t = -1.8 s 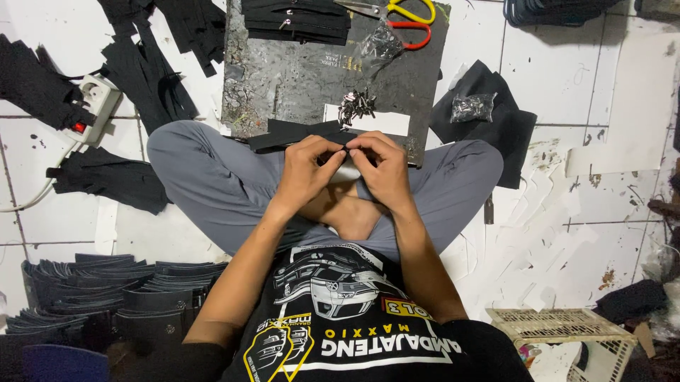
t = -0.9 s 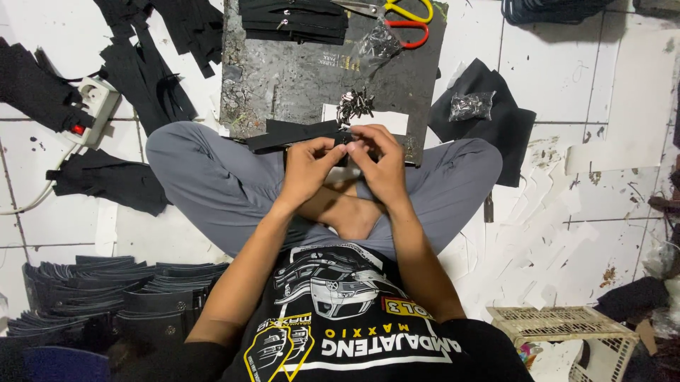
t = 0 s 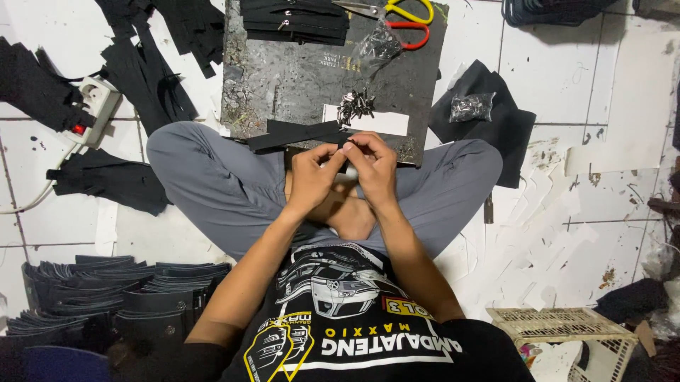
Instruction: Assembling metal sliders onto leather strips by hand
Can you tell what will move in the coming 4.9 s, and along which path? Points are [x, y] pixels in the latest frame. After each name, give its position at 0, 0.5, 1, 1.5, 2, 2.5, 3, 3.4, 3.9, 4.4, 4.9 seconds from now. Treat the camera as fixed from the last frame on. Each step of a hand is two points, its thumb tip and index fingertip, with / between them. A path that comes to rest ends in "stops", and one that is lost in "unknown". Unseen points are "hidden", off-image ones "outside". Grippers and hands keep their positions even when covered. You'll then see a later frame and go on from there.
black zipper strip: [342, 146] [343, 146] [341, 152] [333, 152] [333, 152] [336, 140] [345, 141] [345, 141] [333, 144] [325, 146] [324, 136]
small metal zipper slider: hidden hidden hidden [331, 146] [331, 147] [336, 138] [344, 141] [345, 141] [335, 145] [327, 148] [324, 136]
left hand: [342, 154]/[347, 154] [343, 154]/[347, 152] [342, 143]/[341, 141] [310, 125]/[315, 124] [308, 127]/[311, 127] [323, 132]/[319, 122] [317, 146]/[327, 117] [325, 139]/[320, 119] [330, 139]/[326, 141] [297, 124]/[302, 126] [279, 122]/[284, 123]
right hand: [346, 146]/[347, 145] [351, 145]/[352, 145] [347, 148]/[346, 149] [337, 162]/[336, 141] [342, 160]/[342, 138] [343, 155]/[344, 140] [359, 146]/[355, 149] [361, 146]/[356, 152] [337, 158]/[336, 145] [340, 160]/[335, 149] [357, 146]/[362, 126]

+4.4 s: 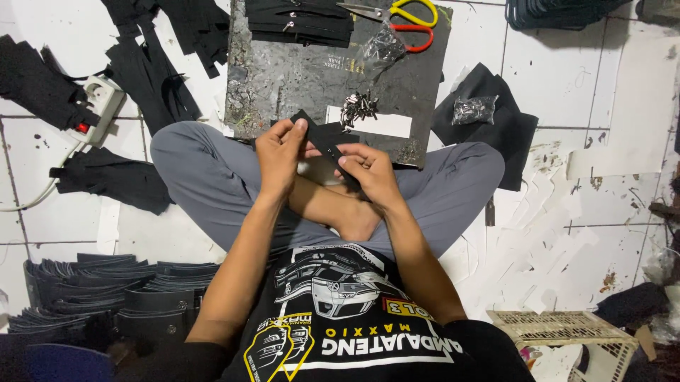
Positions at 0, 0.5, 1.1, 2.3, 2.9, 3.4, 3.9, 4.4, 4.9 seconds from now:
black zipper strip: [328, 147] [327, 137] [317, 88] [303, 19] stops
black zipper strip: [338, 133] [338, 133] [338, 133] [325, 140] [335, 156] [340, 154] [347, 163] [350, 157] [345, 154]
small metal zipper slider: [329, 150] [327, 137] [317, 91] hidden hidden hidden hidden hidden hidden
left hand: [300, 125]/[305, 127] [283, 123]/[287, 123] [270, 88]/[270, 88] [297, 148]/[296, 125] [318, 131]/[321, 146] [332, 143]/[331, 137] [340, 145]/[340, 143] [339, 149]/[339, 143] [334, 144]/[336, 138]
right hand: [343, 161]/[338, 150] [360, 148]/[365, 127] [367, 91]/[376, 77] [339, 136]/[340, 131] [342, 158]/[340, 144] [343, 163]/[343, 150] [343, 152]/[345, 140] [353, 150]/[353, 144] [382, 130]/[381, 120]

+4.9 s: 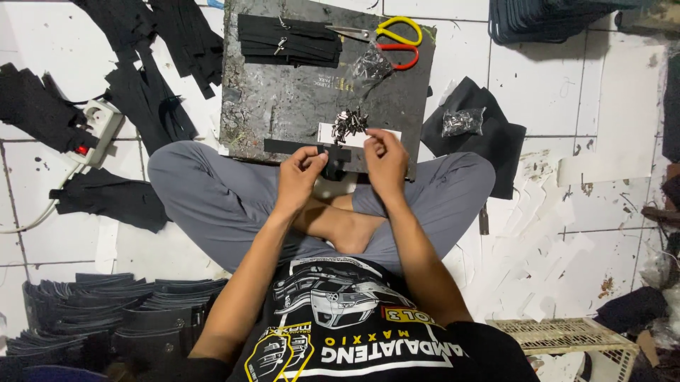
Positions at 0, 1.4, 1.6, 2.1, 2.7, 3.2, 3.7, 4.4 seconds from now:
small metal zipper slider: [368, 132] [342, 148] [343, 149] [342, 152] [343, 153] [349, 152] [349, 155] [345, 159]
left hand: [324, 159]/[325, 152] [318, 155]/[321, 151] [318, 155]/[321, 153] [320, 156]/[323, 152] [319, 155]/[323, 152] [332, 160]/[333, 160] [331, 160]/[333, 161] [331, 164]/[331, 166]
right hand: [369, 143]/[368, 133] [349, 156]/[344, 147] [350, 156]/[345, 147] [349, 156]/[343, 149] [349, 159]/[344, 150] [357, 149]/[353, 145] [355, 154]/[350, 151] [349, 157]/[346, 153]

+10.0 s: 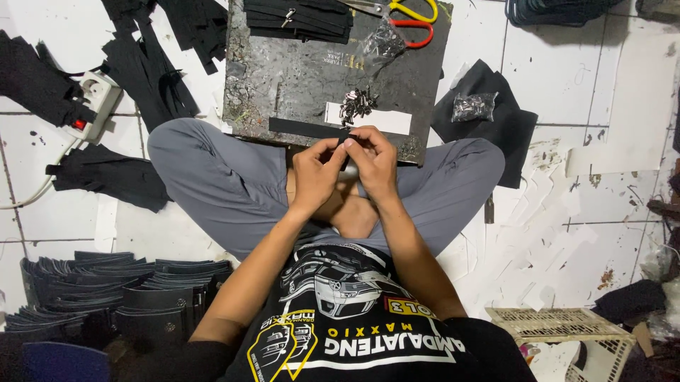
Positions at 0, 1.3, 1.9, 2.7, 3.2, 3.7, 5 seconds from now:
black zipper strip: [343, 145] [341, 146] [345, 147] [343, 149] [346, 153] [349, 159] [354, 125]
left hand: [343, 148]/[346, 144] [324, 140]/[339, 141] [338, 145]/[339, 143] [332, 144]/[339, 142] [346, 153]/[342, 143] [345, 154]/[342, 132] [210, 246]/[227, 167]
right hand: [346, 143]/[348, 140] [354, 134]/[351, 139] [363, 130]/[353, 135] [354, 138]/[349, 134] [351, 137]/[348, 131] [351, 139]/[352, 133] [354, 149]/[351, 144]

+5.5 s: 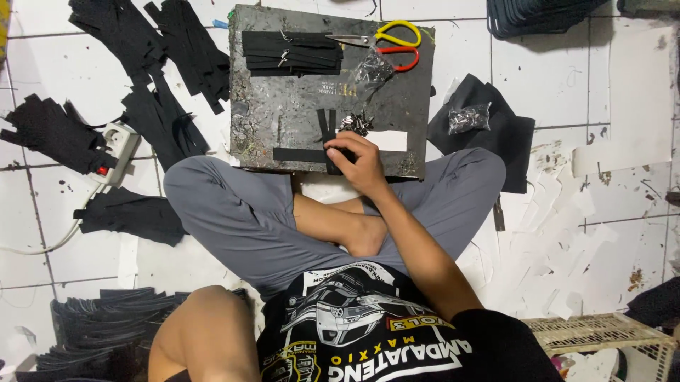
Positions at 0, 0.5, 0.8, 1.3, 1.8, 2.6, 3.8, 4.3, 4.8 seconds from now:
black zipper strip: [329, 140] [325, 141] [329, 137] [316, 156] [320, 164] stops
right hand: [328, 150]/[326, 146] [324, 149]/[322, 144] [330, 157]/[326, 152] [333, 175]/[329, 170] [350, 163]/[343, 152] [354, 156]/[346, 164] [345, 161]/[344, 155] [356, 157]/[354, 152] [350, 157]/[351, 150]

